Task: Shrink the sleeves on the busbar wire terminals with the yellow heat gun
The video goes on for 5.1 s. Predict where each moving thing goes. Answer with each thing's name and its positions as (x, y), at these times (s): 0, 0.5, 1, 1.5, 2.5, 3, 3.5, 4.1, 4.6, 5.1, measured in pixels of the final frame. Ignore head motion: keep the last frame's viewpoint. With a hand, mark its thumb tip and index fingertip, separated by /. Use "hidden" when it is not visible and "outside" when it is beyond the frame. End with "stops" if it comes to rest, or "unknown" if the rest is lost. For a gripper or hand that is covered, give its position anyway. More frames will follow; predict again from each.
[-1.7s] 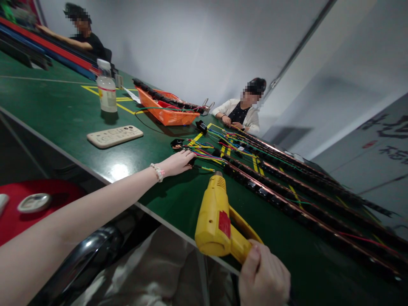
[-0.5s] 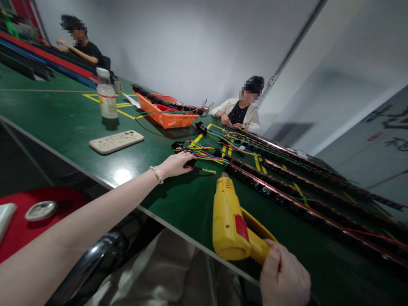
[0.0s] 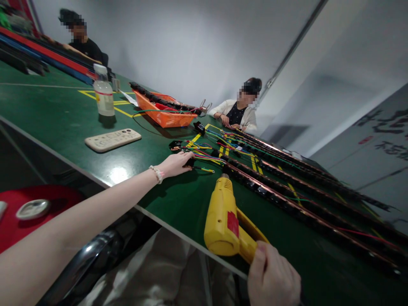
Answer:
yellow heat gun: (225, 221) (202, 217) (189, 214) (204, 216) (223, 215) (202, 211) (186, 205) (200, 215) (222, 223) (214, 220)
left hand: (191, 168)/(193, 158) (191, 168)/(195, 159) (186, 168)/(195, 159) (189, 167)/(196, 158) (190, 166)/(194, 157) (185, 163)/(191, 156) (186, 161)/(189, 158) (180, 156)/(185, 155) (181, 156)/(186, 155) (187, 166)/(191, 159)
right hand: (260, 249)/(257, 246) (237, 241)/(234, 241) (206, 243)/(222, 223) (222, 243)/(237, 226) (229, 246)/(252, 243) (214, 240)/(229, 234) (199, 233)/(214, 224) (219, 243)/(231, 230) (260, 247)/(254, 243) (249, 241)/(244, 240)

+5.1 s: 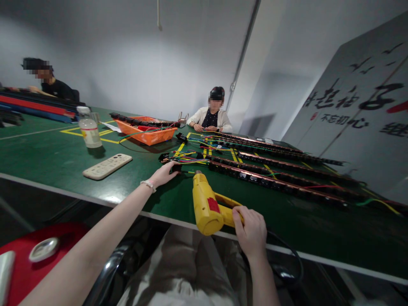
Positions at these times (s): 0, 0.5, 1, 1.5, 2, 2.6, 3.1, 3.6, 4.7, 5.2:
yellow heat gun: (208, 206) (191, 206) (195, 205) (211, 204) (213, 203) (193, 201) (187, 203) (199, 203) (206, 201) (188, 201)
right hand: (234, 211)/(233, 213) (207, 221)/(216, 208) (212, 221)/(219, 206) (228, 221)/(235, 206) (229, 220)/(237, 208) (208, 218)/(216, 207) (203, 219)/(212, 207) (215, 220)/(223, 208) (221, 219)/(230, 209) (203, 217)/(213, 206)

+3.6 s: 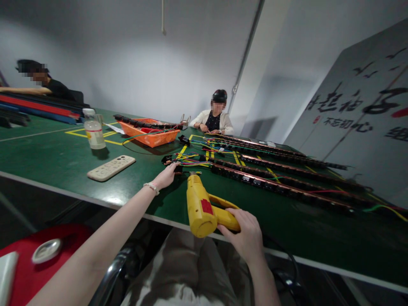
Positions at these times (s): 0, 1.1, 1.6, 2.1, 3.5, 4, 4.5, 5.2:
yellow heat gun: (201, 207) (209, 204) (191, 204) (192, 205) (234, 215) (215, 205) (196, 196) (196, 196)
small black socket with yellow-green wire: (178, 169) (178, 169) (178, 169) (178, 169) (169, 161) (163, 155) (159, 152) (159, 152)
left hand: (173, 173)/(181, 164) (173, 174)/(181, 165) (174, 173)/(181, 165) (174, 173)/(181, 165) (175, 164)/(173, 164) (165, 154)/(165, 150) (230, 162)/(228, 160) (244, 174)/(240, 167)
right hand: (219, 225)/(227, 212) (225, 223)/(234, 213) (207, 221)/(217, 210) (208, 221)/(218, 210) (264, 217)/(262, 217) unknown

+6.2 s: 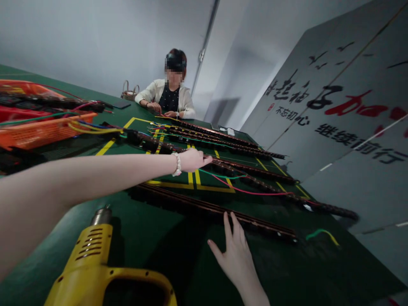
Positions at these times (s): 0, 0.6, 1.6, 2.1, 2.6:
yellow heat gun: (86, 272) (86, 272) outside outside outside
long black busbar with red and green leads: (226, 170) (252, 123) (210, 197) stops
black and copper busbar with coloured wires: (214, 212) (183, 182) (200, 177) stops
left hand: (197, 164)/(210, 158) (248, 136)/(266, 122) (20, 192)/(23, 169) outside unknown
right hand: (212, 238)/(226, 213) (192, 195)/(204, 178) outside/(131, 300) outside unknown

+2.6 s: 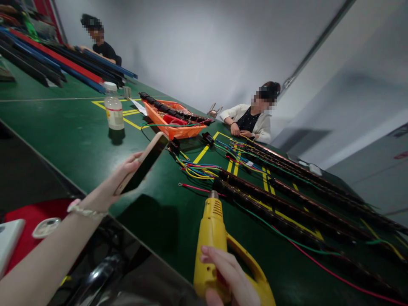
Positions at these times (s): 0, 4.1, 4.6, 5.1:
left hand: (140, 161)/(146, 157) outside outside outside

